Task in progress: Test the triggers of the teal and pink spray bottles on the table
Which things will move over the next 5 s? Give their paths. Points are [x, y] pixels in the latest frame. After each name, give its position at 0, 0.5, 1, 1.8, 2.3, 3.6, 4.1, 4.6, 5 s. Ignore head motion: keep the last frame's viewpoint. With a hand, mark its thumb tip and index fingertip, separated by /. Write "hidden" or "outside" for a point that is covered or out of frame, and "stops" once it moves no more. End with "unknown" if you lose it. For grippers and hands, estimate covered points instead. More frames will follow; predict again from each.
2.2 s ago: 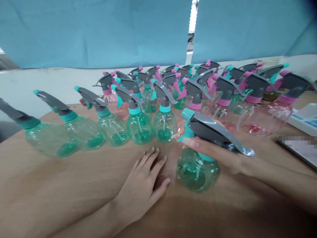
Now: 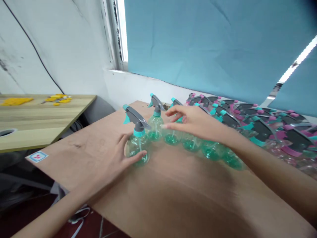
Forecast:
teal spray bottle: [139, 143] [137, 129] [136, 118] [137, 115] stops
teal spray bottle: [156, 123] [156, 123] [155, 122] [174, 161] [240, 190] [292, 199] [292, 200] [295, 199] [296, 198]
right hand: [165, 128]/[165, 117] [156, 102]/[160, 94] [154, 105]/[154, 98] [186, 142]/[178, 125] [301, 220]/[274, 159] [307, 180]/[293, 174] [305, 181]/[293, 179] [306, 175]/[293, 173] [310, 176]/[296, 176]

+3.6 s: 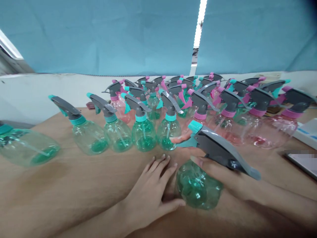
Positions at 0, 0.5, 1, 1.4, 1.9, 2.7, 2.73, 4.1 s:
teal spray bottle: [202, 176] [204, 175] [204, 174] [204, 173] [205, 173] [206, 173] [206, 173] [210, 173]
left hand: [186, 206]/[178, 166] [180, 196]/[177, 167] [178, 192]/[177, 168] [177, 191]/[177, 168] [177, 190]/[177, 168] stops
right hand: [195, 161]/[183, 159] [196, 160]/[186, 163] [194, 155]/[183, 157] [193, 156]/[186, 160] [192, 155]/[182, 154] [193, 155]/[180, 157] [193, 155]/[178, 155] [200, 151]/[187, 140]

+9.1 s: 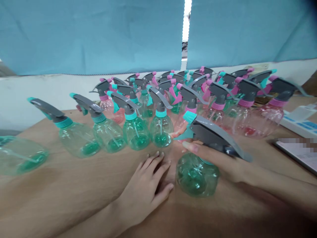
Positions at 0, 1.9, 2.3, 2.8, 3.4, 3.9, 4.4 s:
teal spray bottle: [200, 165] hidden hidden [198, 165] [128, 199] [34, 209] [29, 166]
left hand: [170, 185]/[171, 163] [170, 185]/[171, 164] [170, 185]/[171, 163] [172, 189]/[172, 161] [155, 223]/[141, 170] [50, 225]/[39, 187] [38, 175]/[27, 159]

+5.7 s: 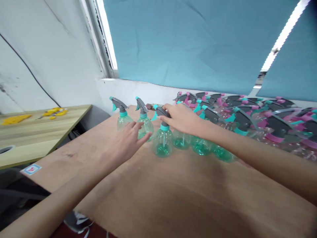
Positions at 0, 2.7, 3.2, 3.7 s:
teal spray bottle: [163, 137] [298, 186] [299, 188] [300, 185]
left hand: [150, 132]/[145, 127] [243, 189]/[245, 173] stops
right hand: [161, 117]/[164, 116] [311, 158]/[268, 155] [300, 159]/[279, 163] [301, 157]/[277, 153]

